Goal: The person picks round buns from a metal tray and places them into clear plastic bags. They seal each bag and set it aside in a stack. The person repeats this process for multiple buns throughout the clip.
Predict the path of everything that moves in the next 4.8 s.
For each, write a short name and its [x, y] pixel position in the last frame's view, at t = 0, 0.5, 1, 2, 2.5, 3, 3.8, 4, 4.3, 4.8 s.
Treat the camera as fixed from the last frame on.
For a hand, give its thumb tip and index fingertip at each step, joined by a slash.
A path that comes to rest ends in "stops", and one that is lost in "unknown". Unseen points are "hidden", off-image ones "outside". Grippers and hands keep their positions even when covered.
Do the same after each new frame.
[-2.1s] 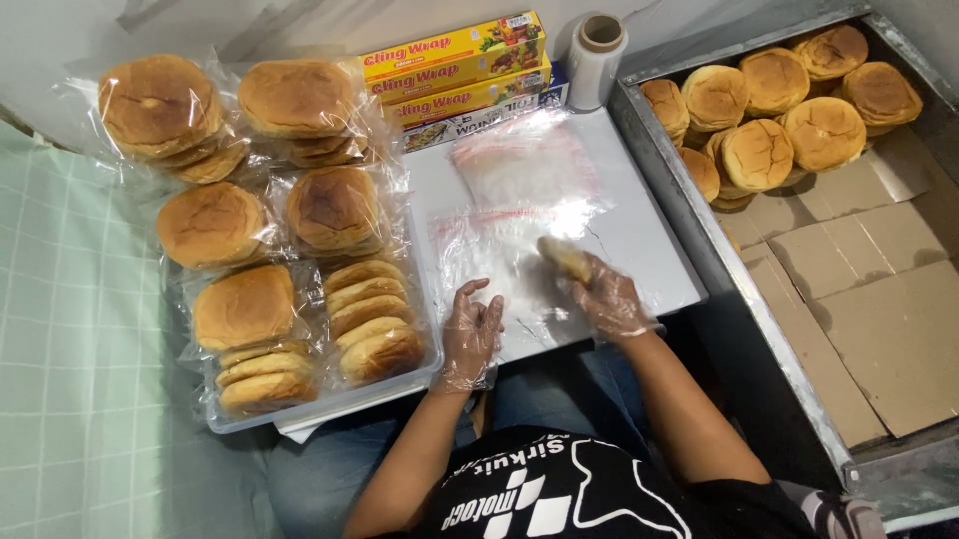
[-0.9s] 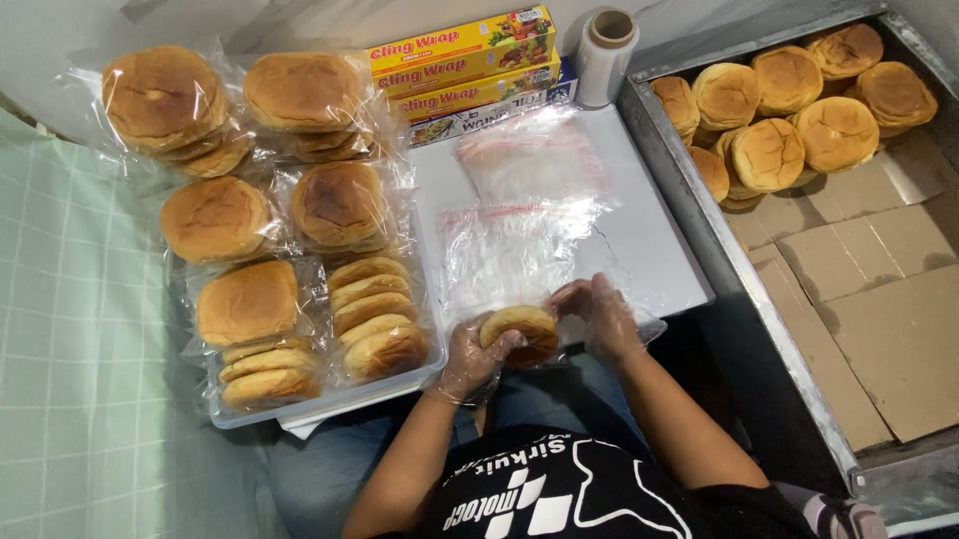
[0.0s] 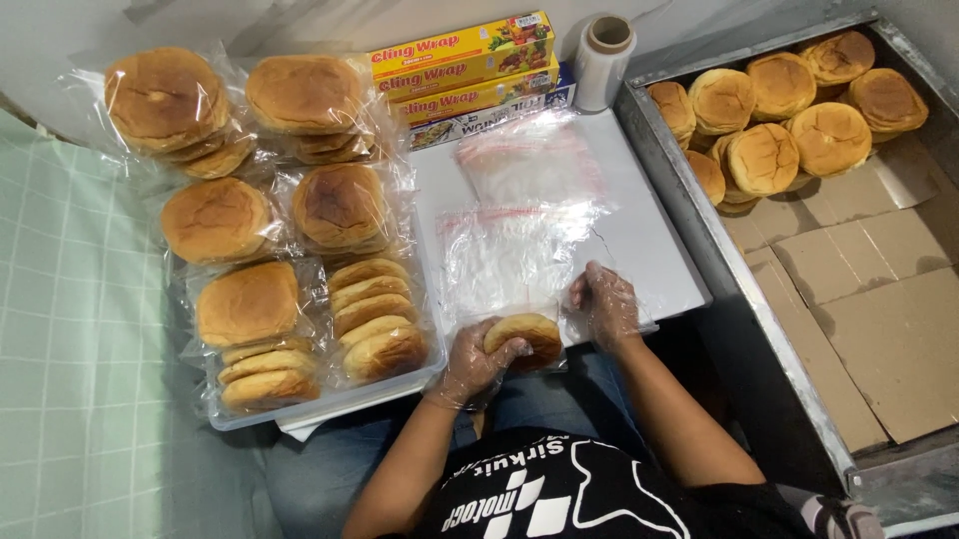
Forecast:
round bun in clear plastic bag: [524, 341] [526, 342] [525, 342] [214, 273] [209, 224] [188, 205] stops
left hand: [529, 340]/[522, 331] [531, 339]/[523, 330] [530, 339]/[522, 332] [204, 294]/[202, 252] [206, 249]/[178, 247] [197, 252]/[137, 273] [535, 369]/[533, 364] [537, 359]/[536, 343] stops
right hand: [591, 260]/[575, 288] [588, 262]/[572, 291] [571, 265]/[557, 294] [556, 272]/[550, 298] [554, 272]/[548, 298] [561, 275]/[554, 303] [568, 261]/[556, 291] stops

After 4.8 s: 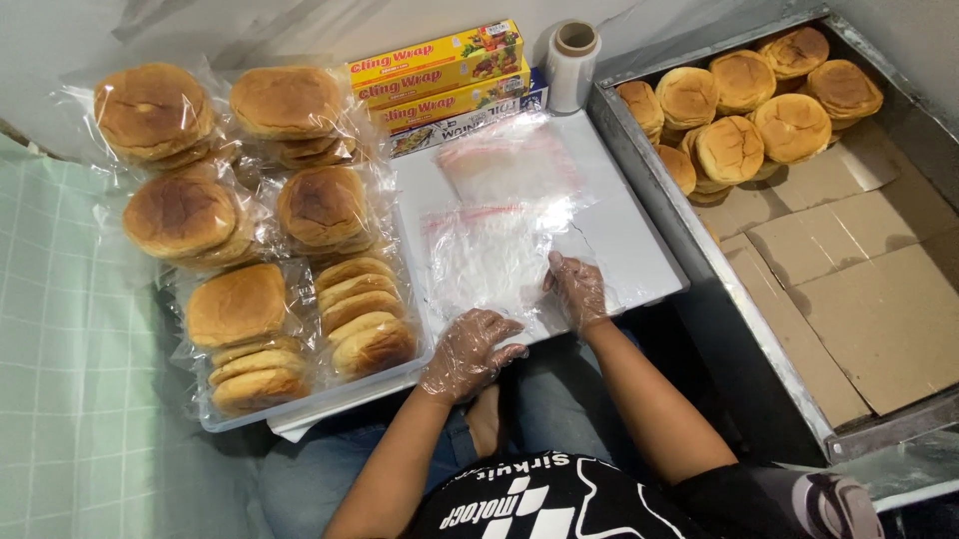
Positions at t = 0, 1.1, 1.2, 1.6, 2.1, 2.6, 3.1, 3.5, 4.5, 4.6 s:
right hand: [550, 250]/[543, 282] [549, 253]/[544, 285] [547, 254]/[543, 286] [550, 261]/[551, 294] [549, 278]/[551, 307] [551, 276]/[560, 309] [550, 270]/[557, 281] [506, 240]/[497, 230] [528, 263]/[521, 261] [527, 246]/[523, 242]

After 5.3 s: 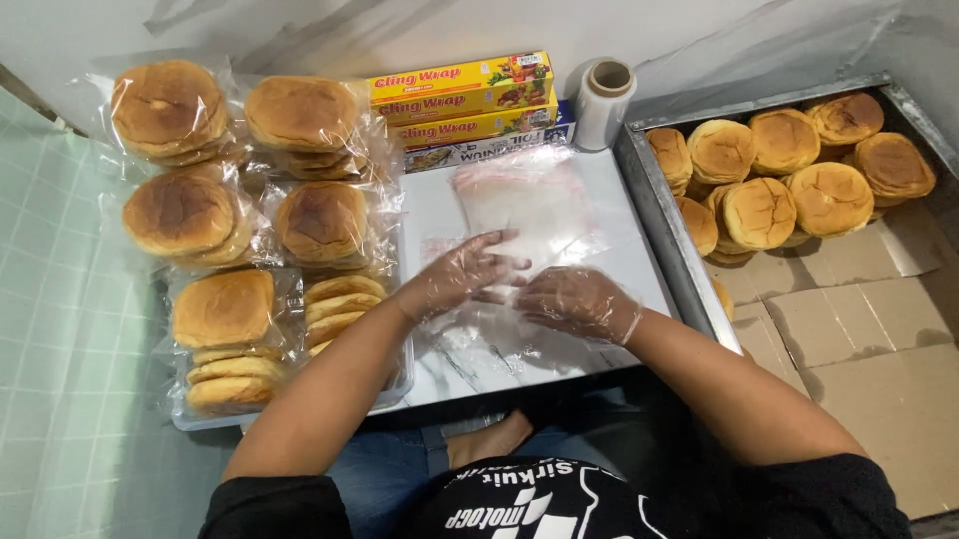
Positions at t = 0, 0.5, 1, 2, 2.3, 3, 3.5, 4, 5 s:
clear plastic bag with red strip: [502, 277] [504, 284] [510, 285] [512, 291] [511, 293] [507, 316] [503, 310] [500, 316] [500, 308]
left hand: [500, 265]/[511, 234] [490, 268]/[501, 248] [488, 260]/[497, 245] [488, 262]/[489, 232] [493, 270]/[495, 237] [508, 305]/[520, 287] [495, 286]/[515, 264] [507, 301]/[515, 286] [490, 276]/[511, 268]
right hand: [528, 312]/[515, 298] [551, 253]/[566, 211] [550, 262]/[547, 236] [552, 273]/[551, 246] [546, 273]/[545, 231] [533, 319]/[522, 249] [540, 294]/[536, 286] [533, 298]/[525, 290] [537, 291]/[523, 272]

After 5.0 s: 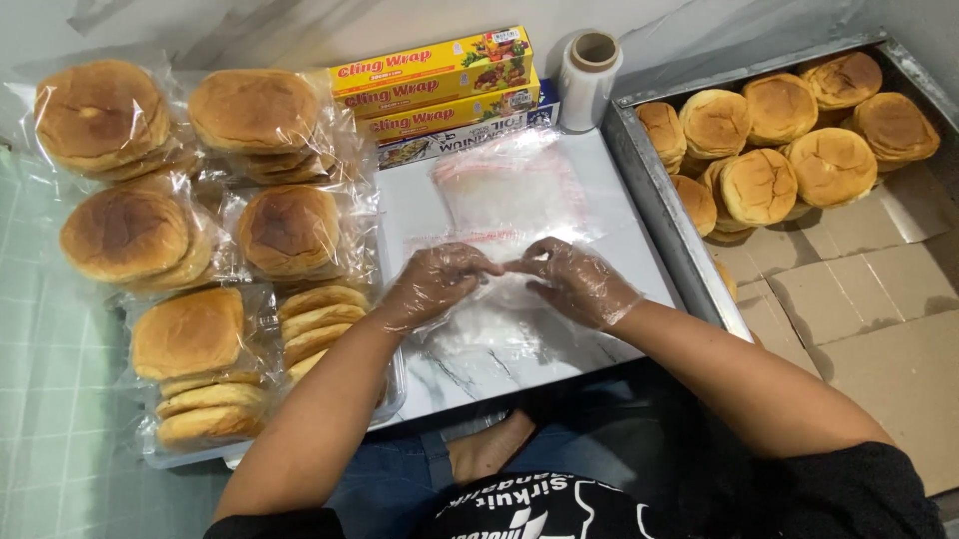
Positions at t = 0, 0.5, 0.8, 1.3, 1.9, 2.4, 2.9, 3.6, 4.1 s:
left hand: [478, 280]/[499, 270] [489, 276]/[506, 260] [493, 277]/[508, 261] [484, 277]/[500, 259] [496, 292]/[512, 275] [510, 302]/[525, 288] [516, 300]/[536, 277] [488, 293]/[515, 275] [510, 260]/[523, 235]
right hand: [529, 292]/[513, 273] [514, 304]/[504, 272] [530, 300]/[518, 290] [531, 302]/[508, 270] [524, 319]/[505, 292] [500, 314]/[491, 262] [514, 315]/[488, 277] [513, 325]/[487, 291] [517, 328]/[488, 287]

